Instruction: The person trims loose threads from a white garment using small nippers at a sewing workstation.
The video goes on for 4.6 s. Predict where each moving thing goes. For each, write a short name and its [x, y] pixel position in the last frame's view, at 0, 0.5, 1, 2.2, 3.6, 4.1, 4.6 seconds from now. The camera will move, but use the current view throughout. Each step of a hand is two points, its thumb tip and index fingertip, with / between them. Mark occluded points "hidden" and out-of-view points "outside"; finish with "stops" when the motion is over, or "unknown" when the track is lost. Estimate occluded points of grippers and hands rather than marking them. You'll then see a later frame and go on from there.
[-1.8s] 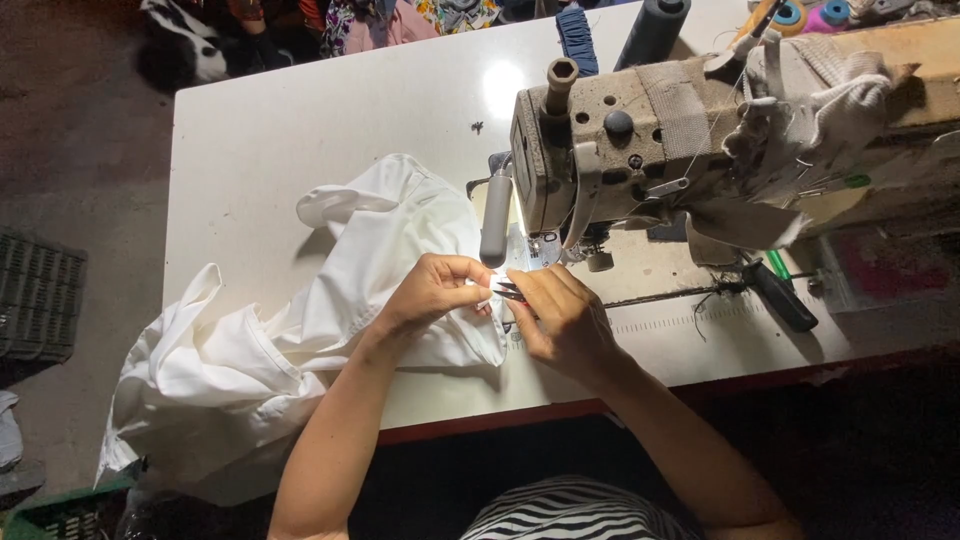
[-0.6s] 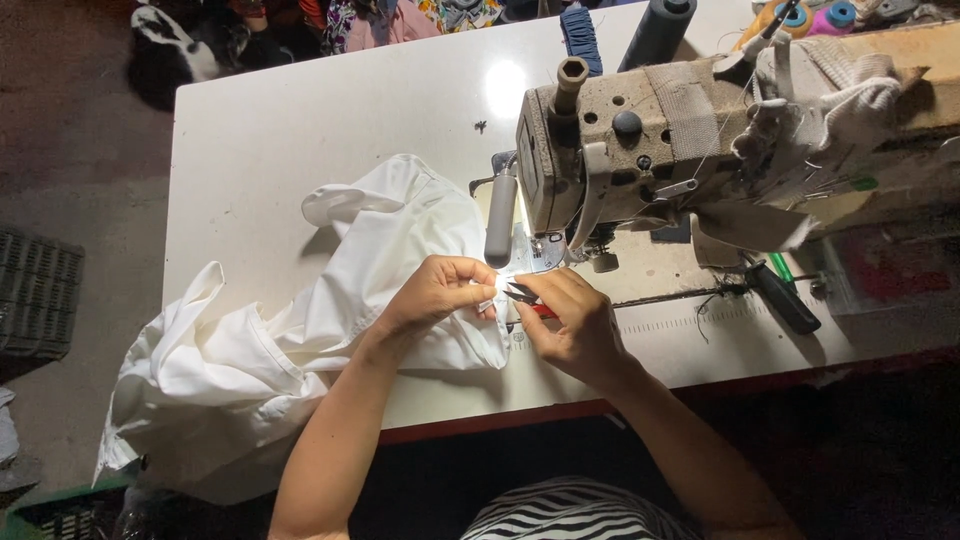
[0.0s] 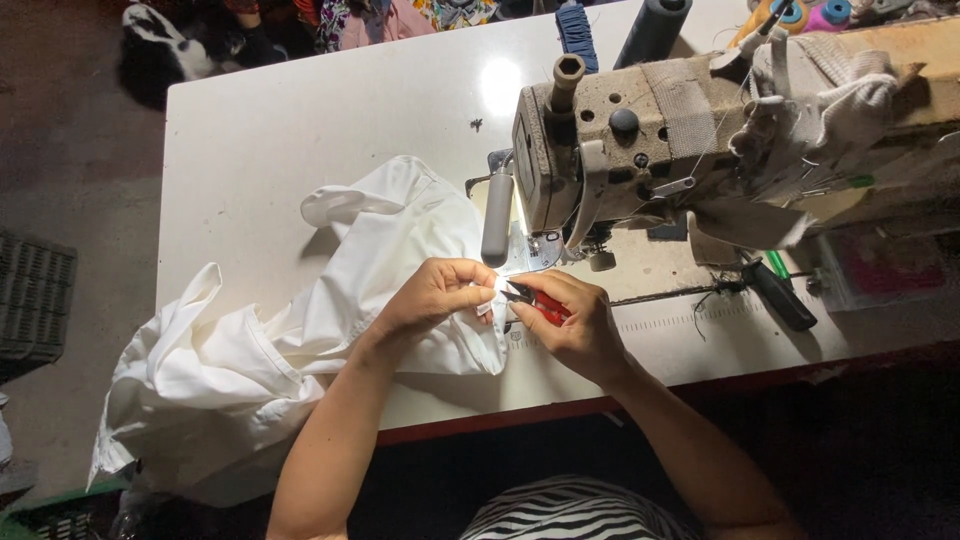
red-handled thread nippers: [537, 301] [538, 297] [531, 300] [532, 300] hidden [510, 342] [535, 294]
left hand: [498, 295]/[502, 291] [495, 299]/[500, 289] [499, 305]/[497, 292] [499, 299]/[496, 290] [500, 272]/[497, 274] [488, 269]/[482, 275] [490, 278]/[496, 270]

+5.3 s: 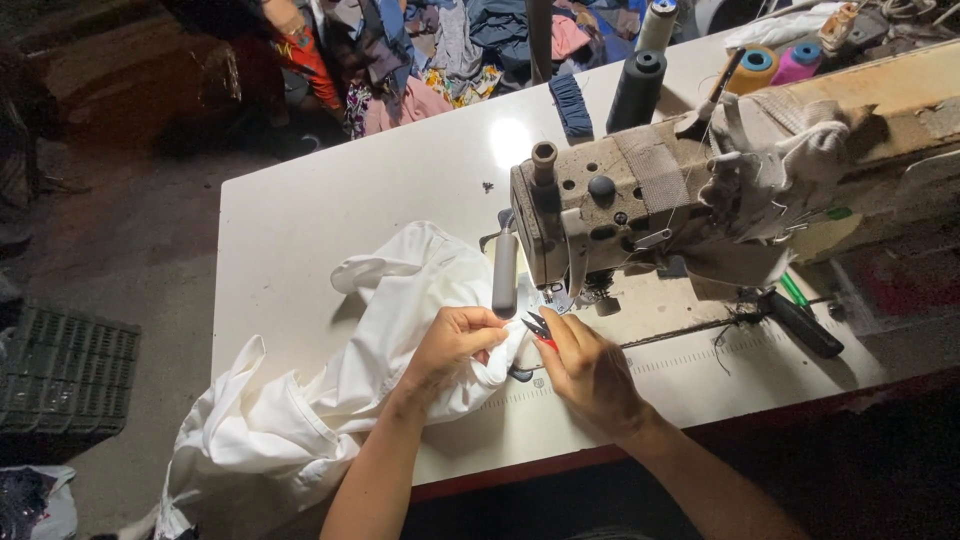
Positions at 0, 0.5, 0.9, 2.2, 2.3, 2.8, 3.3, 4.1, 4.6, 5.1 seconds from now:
red-handled thread nippers: [545, 336] [538, 339] [542, 340] [569, 333] [560, 338] [551, 342] [550, 343] [556, 346] stops
right hand: [536, 340]/[538, 311] [538, 341]/[534, 310] [532, 345]/[529, 315] [551, 342]/[556, 318] [546, 344]/[546, 321] [540, 346]/[540, 325] [539, 346]/[540, 326] [537, 352]/[535, 335] stops

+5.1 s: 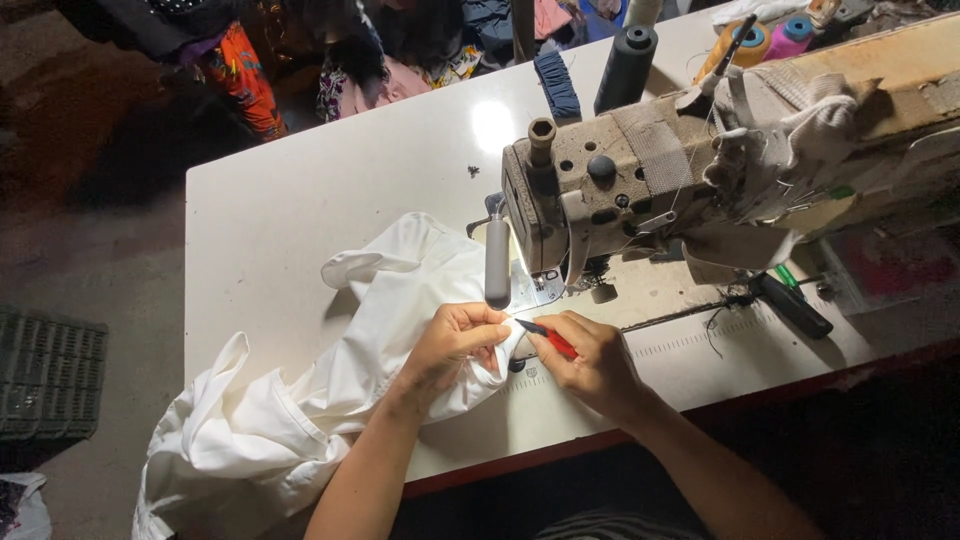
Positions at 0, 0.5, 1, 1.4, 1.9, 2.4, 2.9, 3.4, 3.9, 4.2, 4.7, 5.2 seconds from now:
red-handled thread nippers: [552, 337] [558, 325] [554, 333] [549, 335] [556, 333] [546, 329] [554, 333] [514, 363] [562, 328] [545, 335] [549, 339] [554, 330]
left hand: [511, 330]/[516, 326] [511, 333]/[516, 329] [509, 329]/[512, 327] [508, 328]/[509, 327] [508, 329]/[510, 330] [500, 328]/[502, 329] [501, 328]/[502, 329] [503, 334]/[510, 333] [495, 335]/[496, 344] [493, 338]/[497, 347] stops
right hand: [532, 335]/[529, 330] [543, 328]/[544, 311] [537, 336]/[537, 319] [533, 339]/[534, 321] [536, 339]/[537, 319] [535, 333]/[535, 312] [533, 341]/[536, 314] [519, 344]/[518, 329] [547, 342]/[543, 320] [531, 341]/[523, 325] [530, 342]/[525, 335] [539, 339]/[539, 319]

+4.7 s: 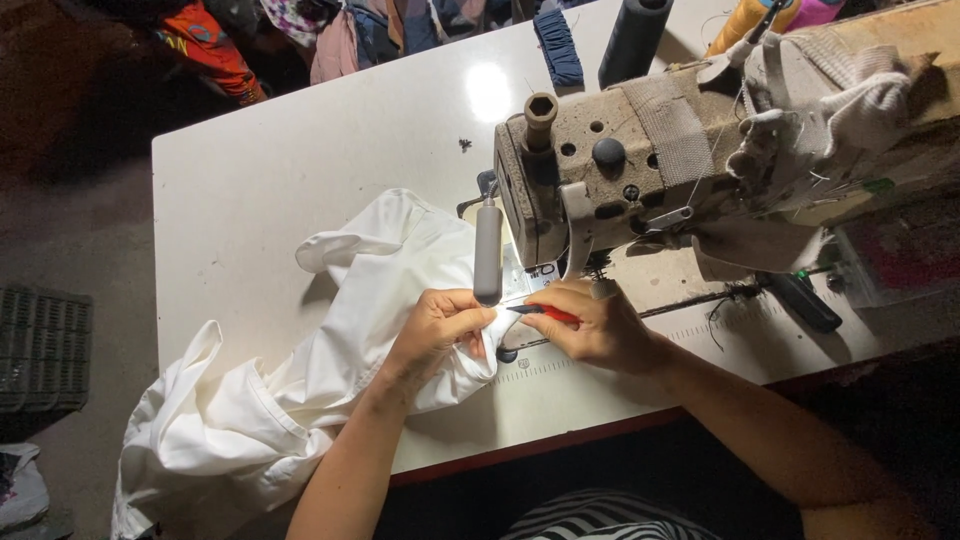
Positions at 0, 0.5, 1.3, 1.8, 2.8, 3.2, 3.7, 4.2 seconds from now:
red-handled thread nippers: [547, 312] [553, 304] [552, 305] [546, 316] [538, 325] [544, 321] [544, 328] [525, 340]
right hand: [528, 315]/[522, 308] [537, 313]/[538, 291] [535, 311]/[539, 288] [523, 318]/[520, 327] [519, 324]/[535, 365] [521, 322]/[538, 366] [527, 321]/[518, 308] [527, 328]/[528, 308]

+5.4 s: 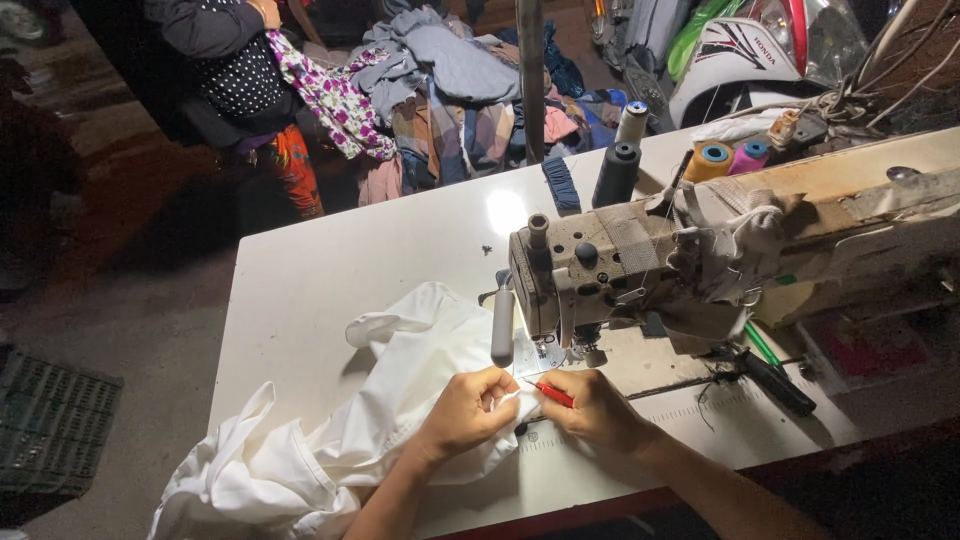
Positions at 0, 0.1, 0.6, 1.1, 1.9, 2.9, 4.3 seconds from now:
white garment: [369, 413] [369, 414] [368, 413] [359, 420] [356, 418] [358, 416] [357, 436]
red-handled thread nippers: [550, 391] [549, 393] [551, 390] [549, 397] [548, 395] [561, 390] [550, 366]
left hand: [515, 402]/[513, 401] [524, 401]/[519, 408] [515, 386]/[514, 404] [503, 380]/[510, 389] [504, 385]/[508, 396] [508, 385]/[509, 401] [521, 390]/[521, 389]
right hand: [533, 399]/[551, 408] [530, 402]/[547, 411] [534, 401]/[542, 414] [538, 396]/[538, 411] [540, 395]/[539, 413] [550, 392]/[548, 393] [531, 379]/[556, 389]

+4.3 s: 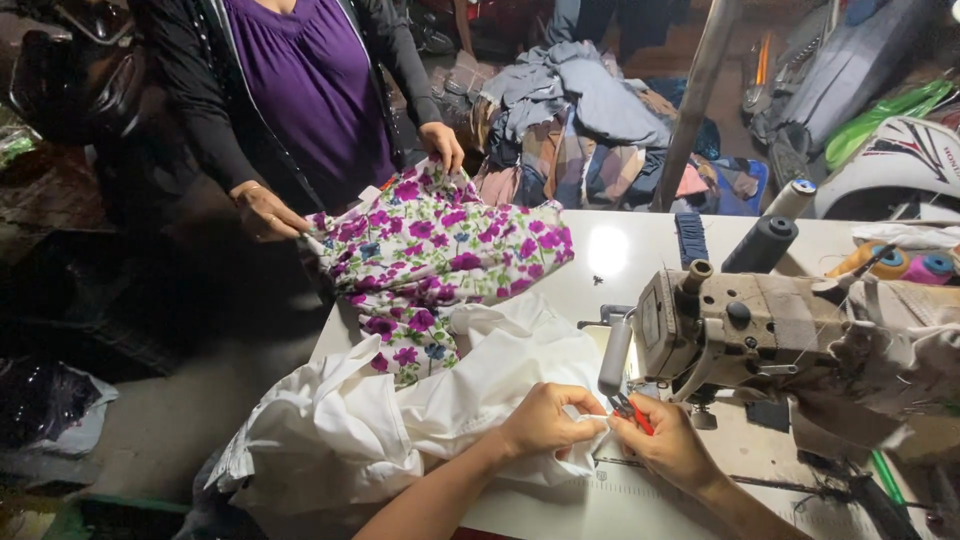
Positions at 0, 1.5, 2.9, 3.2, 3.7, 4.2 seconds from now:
white garment: [435, 411] [424, 398] [435, 387] stops
red-handled thread nippers: [633, 414] [631, 439] stops
left hand: [602, 427]/[601, 425] [575, 405]/[580, 410] [580, 408]/[583, 418] stops
right hand: [609, 420]/[634, 439] [613, 439]/[610, 439] [612, 434]/[602, 416] [611, 434]/[601, 416] [614, 433]/[604, 415] [613, 437]/[609, 412]

